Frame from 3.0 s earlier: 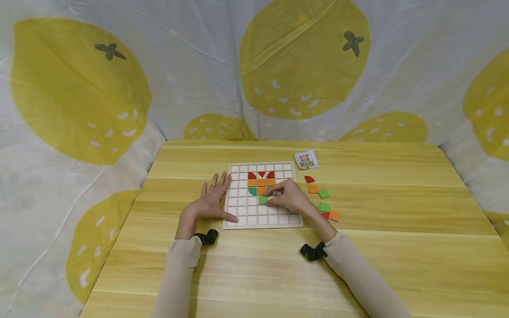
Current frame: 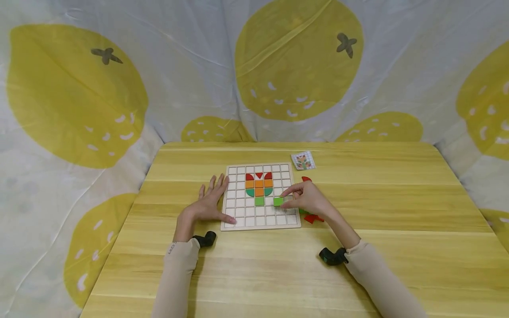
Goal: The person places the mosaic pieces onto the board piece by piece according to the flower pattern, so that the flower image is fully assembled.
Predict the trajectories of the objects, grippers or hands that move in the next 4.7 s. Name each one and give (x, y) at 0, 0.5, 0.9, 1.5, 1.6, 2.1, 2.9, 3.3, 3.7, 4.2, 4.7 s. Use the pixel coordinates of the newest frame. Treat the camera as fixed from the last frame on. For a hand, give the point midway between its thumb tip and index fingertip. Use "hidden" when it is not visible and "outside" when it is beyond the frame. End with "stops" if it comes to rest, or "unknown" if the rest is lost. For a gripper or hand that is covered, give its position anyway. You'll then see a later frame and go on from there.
green square tile: (278, 201) (264, 210) (263, 211) stops
green square tile: (321, 208) (321, 208) (321, 208) (321, 208) (321, 208) (321, 207) (322, 207) (319, 196) (319, 196) (318, 193) (289, 201)
right hand: (276, 204) (262, 213) (260, 212) (255, 212) (255, 213) (281, 197) (318, 205) (318, 196) (318, 198) (316, 195) (287, 203)

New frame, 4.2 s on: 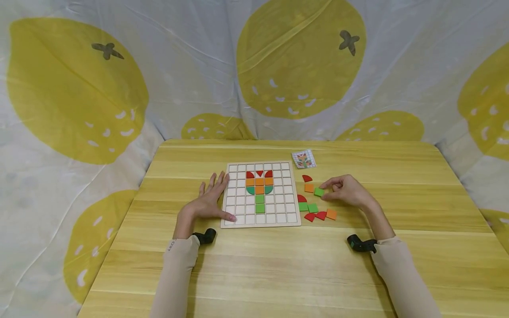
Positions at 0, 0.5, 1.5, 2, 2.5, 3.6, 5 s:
green square tile: (319, 192) (289, 199) (262, 218) stops
right hand: (317, 194) (287, 201) (258, 220) (259, 218) (295, 184) (299, 181) (297, 181)

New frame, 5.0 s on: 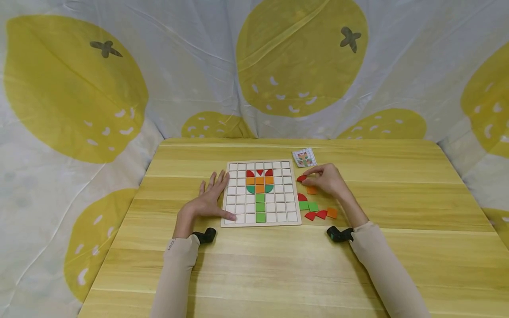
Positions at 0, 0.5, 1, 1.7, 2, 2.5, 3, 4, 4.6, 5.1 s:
red quarter-circle tile: (301, 178) (281, 188) (273, 195) (270, 198) stops
green square tile: (313, 207) (313, 207) (313, 207) (313, 207) (313, 207) (313, 207) (313, 207) (313, 197) (295, 195) (283, 197)
right hand: (298, 180) (278, 189) (269, 197) (266, 199) (266, 199) (292, 188) (308, 202) (311, 198) (292, 196) (279, 198)

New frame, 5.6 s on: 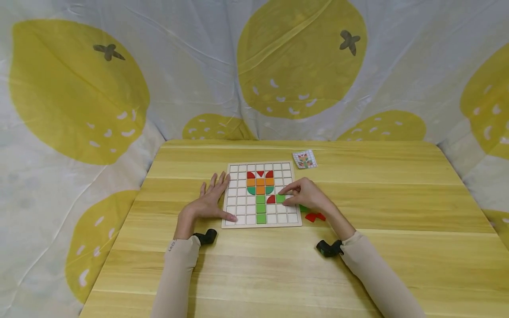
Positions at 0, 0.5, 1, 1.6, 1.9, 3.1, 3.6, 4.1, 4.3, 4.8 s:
red quarter-circle tile: (302, 199) (302, 199) (302, 199) (308, 198) (311, 201) (313, 206) (312, 205) (292, 206) (284, 207) (282, 208)
right hand: (277, 200) (289, 191) (299, 196) (302, 197) (308, 200) (307, 208) (306, 207) (286, 208) (277, 208) (276, 208)

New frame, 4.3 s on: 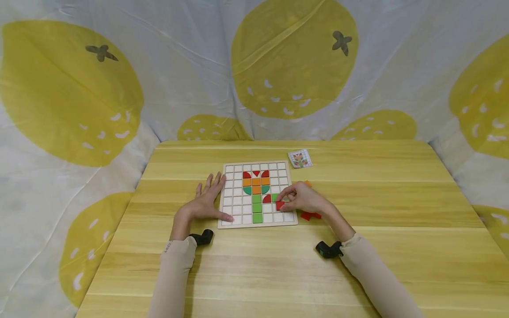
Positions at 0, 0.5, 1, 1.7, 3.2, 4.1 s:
orange square tile: (328, 213) (328, 213) (328, 213) (328, 213) (313, 197) (270, 207)
right hand: (273, 208) (272, 208) (286, 199) (320, 200) (310, 199) (266, 209)

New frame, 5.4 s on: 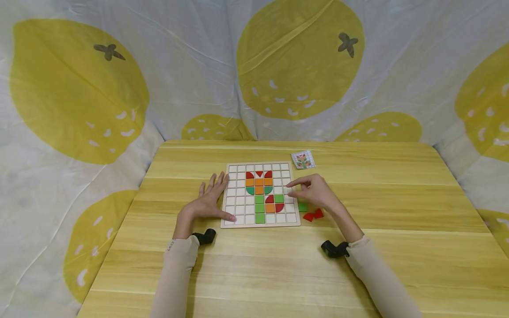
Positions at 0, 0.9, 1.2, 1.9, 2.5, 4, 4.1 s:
red quarter-circle tile: (318, 214) (318, 214) (318, 213) (315, 196) (314, 192) (252, 198) (251, 198)
right hand: (283, 192) (309, 193) (312, 208) (312, 199) (308, 194) (246, 200) (246, 200)

